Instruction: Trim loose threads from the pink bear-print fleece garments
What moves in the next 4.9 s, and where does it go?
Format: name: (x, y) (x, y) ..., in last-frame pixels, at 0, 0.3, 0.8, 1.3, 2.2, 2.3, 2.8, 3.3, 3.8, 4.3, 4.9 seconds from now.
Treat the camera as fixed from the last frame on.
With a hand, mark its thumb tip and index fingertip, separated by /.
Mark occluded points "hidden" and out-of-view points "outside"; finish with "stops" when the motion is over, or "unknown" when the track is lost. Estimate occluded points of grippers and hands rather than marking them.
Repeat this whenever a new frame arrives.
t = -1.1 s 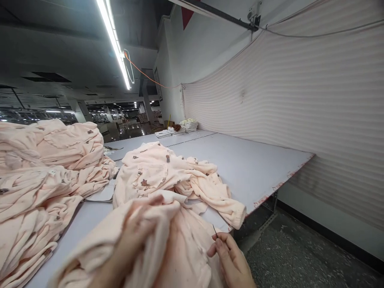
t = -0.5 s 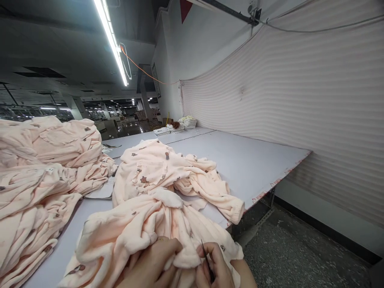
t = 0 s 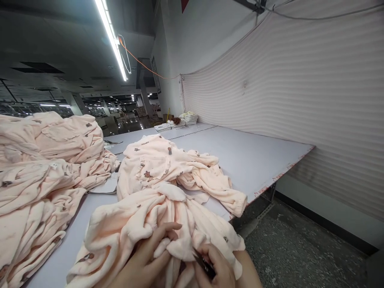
black thread snips: (203, 242) (197, 243) (198, 244) (191, 246) (213, 236) (216, 235) (207, 262) (200, 260) (182, 261) (178, 260) (182, 243)
tied bundle of pink fleece pants: (163, 235) (162, 235) (161, 237) (159, 238) (161, 240) (160, 240) (161, 241) (151, 243) (148, 243) (150, 240) (152, 235)
left hand: (172, 246)/(177, 240) (170, 239)/(173, 246) (169, 240)/(176, 238) (175, 250)/(184, 241) (177, 243)/(182, 244) (167, 230)/(172, 231) (160, 222)/(158, 228) (176, 264)/(178, 260) (154, 240)/(154, 240) (155, 234)/(157, 237) (158, 227)/(165, 236)

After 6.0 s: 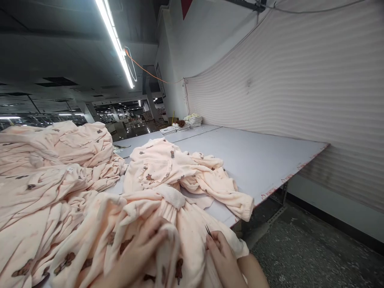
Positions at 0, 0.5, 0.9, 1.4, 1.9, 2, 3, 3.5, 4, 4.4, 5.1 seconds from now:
black thread snips: (210, 234) (226, 200) (209, 168) (183, 213) (189, 233) (189, 234) (179, 247) (172, 233) (180, 225) (178, 261) (179, 234)
tied bundle of pink fleece pants: (159, 238) (160, 223) (168, 196) (177, 201) (166, 214) (166, 215) (164, 213) (159, 209) (162, 212) (169, 213) (164, 210)
pink fleece tops with sleeves: (178, 170) (178, 170) (181, 156) (186, 150) stops
left hand: (171, 234)/(175, 234) (147, 237)/(150, 233) (168, 195)/(174, 191) (154, 191)/(155, 188) (153, 269)/(153, 263) (153, 267)/(154, 261) (156, 254)/(155, 252) (148, 234)/(166, 226) (157, 224)/(169, 220) (148, 225)/(157, 219) (162, 247)/(165, 240)
right hand: (207, 234)/(208, 238) (221, 198)/(217, 197) (205, 169)/(205, 166) (179, 219)/(170, 219) (193, 235)/(186, 237) (193, 236)/(184, 236) (184, 244)/(175, 240) (173, 234)/(169, 230) (176, 233)/(174, 232) (184, 263)/(175, 264) (180, 234)/(171, 227)

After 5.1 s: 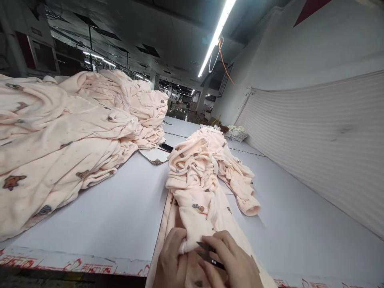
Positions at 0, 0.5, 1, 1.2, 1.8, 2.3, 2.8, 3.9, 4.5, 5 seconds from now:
black thread snips: (209, 255) (200, 249) (206, 240) (213, 232) (210, 235) (211, 236) (217, 266) (195, 281) (200, 269) (209, 261)
left hand: (183, 250)/(190, 246) (175, 249)/(181, 244) (188, 249)/(193, 239) (191, 238)/(196, 240) (190, 229)/(198, 228) (191, 232)/(202, 230) (201, 235)/(209, 227) (182, 287)/(182, 273) (164, 279)/(171, 285) (179, 251)/(191, 256)
right hand: (210, 256)/(203, 240) (201, 251)/(194, 240) (207, 242)/(200, 234) (207, 230)/(207, 234) (205, 234)/(199, 230) (208, 236)/(201, 232) (199, 264)/(195, 267) outside/(188, 270) (203, 280)/(195, 259) (201, 262)/(198, 247)

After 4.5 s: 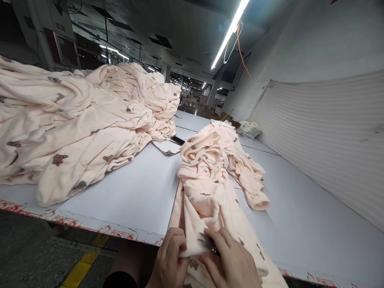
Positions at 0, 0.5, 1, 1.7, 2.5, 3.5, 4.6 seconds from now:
black thread snips: (210, 244) (219, 238) (217, 234) (202, 236) (205, 240) (213, 231) (215, 233)
left hand: (179, 247)/(185, 251) (193, 226)/(204, 231) (197, 225)/(205, 223) (186, 270)/(181, 257) (183, 241)/(183, 243) (183, 220)/(201, 218) (186, 217)/(203, 226)
right hand: (212, 253)/(205, 235) (211, 239)/(209, 227) (216, 241)/(210, 233) (201, 238)/(194, 234) (204, 240)/(196, 237) (207, 230)/(203, 227) (206, 232)/(205, 218)

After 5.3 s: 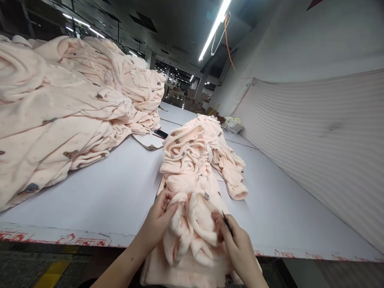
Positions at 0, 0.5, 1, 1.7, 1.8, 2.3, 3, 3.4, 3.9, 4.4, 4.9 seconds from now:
black thread snips: (227, 223) (244, 226) (213, 191) (209, 243) (217, 228) (212, 208) (214, 219) (219, 208) (247, 218) (221, 220) (202, 245)
tied bundle of pink fleece pants: (191, 202) (194, 202) (195, 200) (195, 197) (195, 195) (199, 195) (200, 195) (201, 195) (204, 195) (202, 200) (201, 202)
left hand: (178, 200)/(177, 200) (187, 260)/(186, 217) (201, 242)/(194, 231) (184, 225)/(190, 222) (183, 222)/(192, 216) (189, 214)/(199, 200) (194, 206)/(205, 203) (195, 206)/(207, 201) (202, 205)/(212, 204) (203, 212)/(209, 208) (204, 197)/(204, 190)
right hand: (222, 221)/(219, 228) (235, 218)/(227, 214) (209, 188)/(203, 181) (210, 237)/(207, 223) (214, 231)/(209, 227) (207, 211)/(204, 206) (211, 219)/(205, 210) (210, 209)/(209, 199) (240, 215)/(237, 206) (220, 220)/(214, 216) (206, 255)/(195, 248)

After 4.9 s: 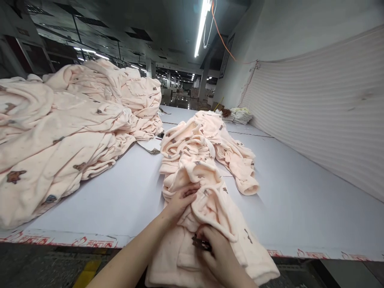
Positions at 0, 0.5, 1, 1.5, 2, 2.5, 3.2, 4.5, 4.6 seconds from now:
black thread snips: (202, 244) (204, 216) (209, 227) (201, 232) (209, 225) (213, 230) (203, 231) (211, 207) (213, 215)
tied bundle of pink fleece pants: (199, 200) (193, 197) (192, 193) (192, 195) (194, 195) (193, 196) (192, 197) (191, 195) (191, 194)
left hand: (200, 194)/(202, 186) (203, 253)/(198, 233) (181, 238)/(186, 224) (184, 239)/(195, 229) (188, 236)/(196, 222) (186, 239)/(192, 235) (187, 237)/(193, 232) (189, 222)/(194, 228) (184, 214)/(196, 217)
right hand: (207, 254)/(195, 247) (196, 216)/(194, 222) (216, 229)/(206, 222) (206, 234)/(201, 226) (209, 232)/(203, 211) (214, 238)/(205, 222) (208, 234)/(198, 223) (215, 211)/(212, 211) (213, 215)/(210, 213)

